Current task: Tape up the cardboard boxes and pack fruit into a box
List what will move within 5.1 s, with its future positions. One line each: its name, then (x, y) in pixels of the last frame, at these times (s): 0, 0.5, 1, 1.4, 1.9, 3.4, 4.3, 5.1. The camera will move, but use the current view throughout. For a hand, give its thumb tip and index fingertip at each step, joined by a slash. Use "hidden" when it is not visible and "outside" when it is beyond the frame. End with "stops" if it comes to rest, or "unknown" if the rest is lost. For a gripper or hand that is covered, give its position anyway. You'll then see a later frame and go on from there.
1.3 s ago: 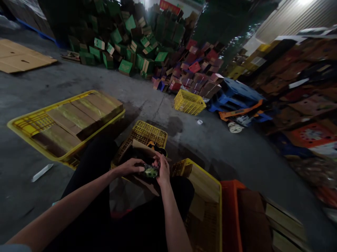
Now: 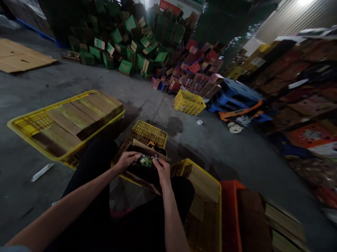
left hand: (142, 155)/(143, 155) (141, 155)/(143, 155) (143, 158)/(144, 154) (138, 151)/(142, 150) (141, 157)/(142, 146) (143, 157)/(144, 155) (142, 156)/(144, 149) (144, 160)/(145, 155)
right hand: (154, 159)/(152, 158) (155, 158)/(153, 159) (157, 159)/(154, 158) (155, 162)/(154, 160) (159, 159)/(158, 151) (152, 163)/(151, 154) (152, 161)/(150, 160) (151, 162)/(150, 155)

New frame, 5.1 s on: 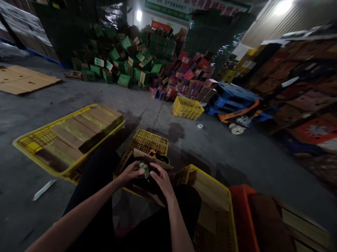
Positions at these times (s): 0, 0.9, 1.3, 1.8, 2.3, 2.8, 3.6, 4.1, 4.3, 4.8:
clear bag of green fruit: (144, 169) (146, 171) (150, 170) (149, 171) (150, 169) (151, 172) (149, 167) (148, 170) (147, 174) hidden
left hand: (144, 170)/(145, 164) (146, 175)/(149, 167) (145, 173)/(147, 165) (144, 168)/(143, 169) (143, 164)/(141, 167) (145, 172)/(148, 167) (142, 164)/(145, 161) (142, 165)/(143, 167) (142, 166)/(144, 168) (140, 160)/(144, 161)
right hand: (151, 171)/(150, 164) (153, 170)/(152, 162) (158, 167)/(156, 165) (157, 166)/(155, 164) (159, 163)/(157, 164) (160, 164)/(157, 164) (155, 167)/(151, 166) (155, 167)/(150, 166) (151, 170)/(152, 161) (161, 178)/(158, 174)

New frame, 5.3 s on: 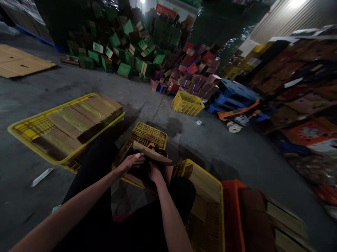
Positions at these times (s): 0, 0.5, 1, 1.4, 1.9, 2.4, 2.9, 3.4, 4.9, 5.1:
clear bag of green fruit: hidden (152, 163) (150, 162) (151, 162) (149, 162) (149, 160) (148, 157) (147, 156) (149, 163) (148, 165)
left hand: (141, 153)/(145, 154) (141, 155)/(145, 154) (146, 166)/(150, 160) (146, 166)/(148, 159) (144, 163)/(142, 157) (142, 157)/(140, 157) (140, 152)/(142, 153) (143, 161)/(140, 145) (144, 162)/(145, 155) (143, 162)/(144, 154)
right hand: (150, 168)/(148, 163) (160, 160)/(158, 159) (157, 160)/(158, 153) (161, 159)/(159, 156) (157, 159)/(156, 158) (159, 158)/(157, 157) (158, 160)/(157, 161) (159, 161)/(157, 158) (155, 161)/(155, 162) (154, 161)/(153, 162)

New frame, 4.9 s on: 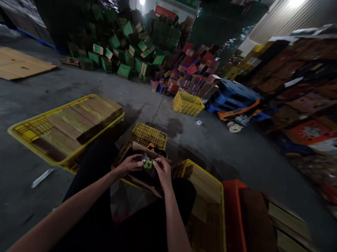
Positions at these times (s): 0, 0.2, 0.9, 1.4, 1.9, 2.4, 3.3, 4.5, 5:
left hand: (143, 162)/(144, 156) (142, 162)/(143, 154) (143, 165)/(145, 156) (142, 159)/(141, 150) (144, 165)/(146, 156) (144, 166)/(146, 159) (144, 164)/(147, 163) (144, 168)/(146, 159) (139, 155)/(140, 148)
right hand: (154, 161)/(154, 163) (154, 162)/(152, 162) (150, 163)/(150, 159) (155, 160)/(154, 154) (154, 161)/(152, 161) (152, 161)/(151, 161) (152, 161)/(151, 164) (155, 161)/(154, 162) (158, 161)/(159, 156)

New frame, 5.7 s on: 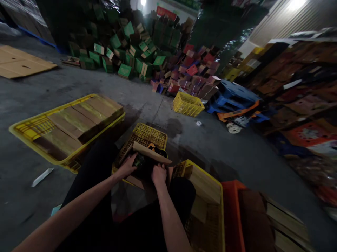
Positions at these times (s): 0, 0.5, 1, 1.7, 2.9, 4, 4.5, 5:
clear bag of green fruit: (138, 161) (142, 165) (147, 162) (148, 162) (148, 164) (147, 161) (147, 164) hidden
left hand: (135, 167)/(139, 154) (140, 169)/(146, 161) (144, 162)/(145, 160) (142, 159)/(142, 162) (143, 159)/(145, 160) (142, 161)/(142, 153) (142, 164)/(144, 155) (137, 160)/(141, 154)
right hand: (155, 169)/(153, 168) (146, 165)/(147, 161) (155, 160)/(154, 158) (157, 160)/(156, 156) (157, 159)/(155, 159) (158, 160)/(155, 158) (153, 162)/(154, 155) (153, 172)/(151, 171)

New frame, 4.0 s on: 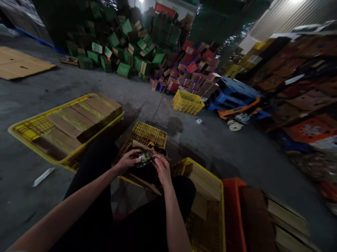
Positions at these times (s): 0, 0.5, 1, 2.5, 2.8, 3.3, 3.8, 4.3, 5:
clear bag of green fruit: hidden hidden (138, 159) (144, 161) (145, 164) (142, 161) (147, 161) (147, 162) (144, 162)
left hand: (141, 159)/(141, 152) (141, 163)/(143, 153) (136, 158)/(140, 153) (139, 155)/(137, 154) (142, 159)/(143, 154) (140, 154)/(139, 156) (142, 160)/(143, 154) (142, 159)/(140, 160) (142, 159)/(140, 160)
right hand: (157, 158)/(154, 156) (152, 161)/(153, 153) (153, 170)/(150, 169) (151, 163)/(152, 156) (152, 161)/(152, 159) (151, 165)/(149, 155) (156, 158)/(154, 160) (154, 159)/(153, 159) (149, 163)/(151, 153)

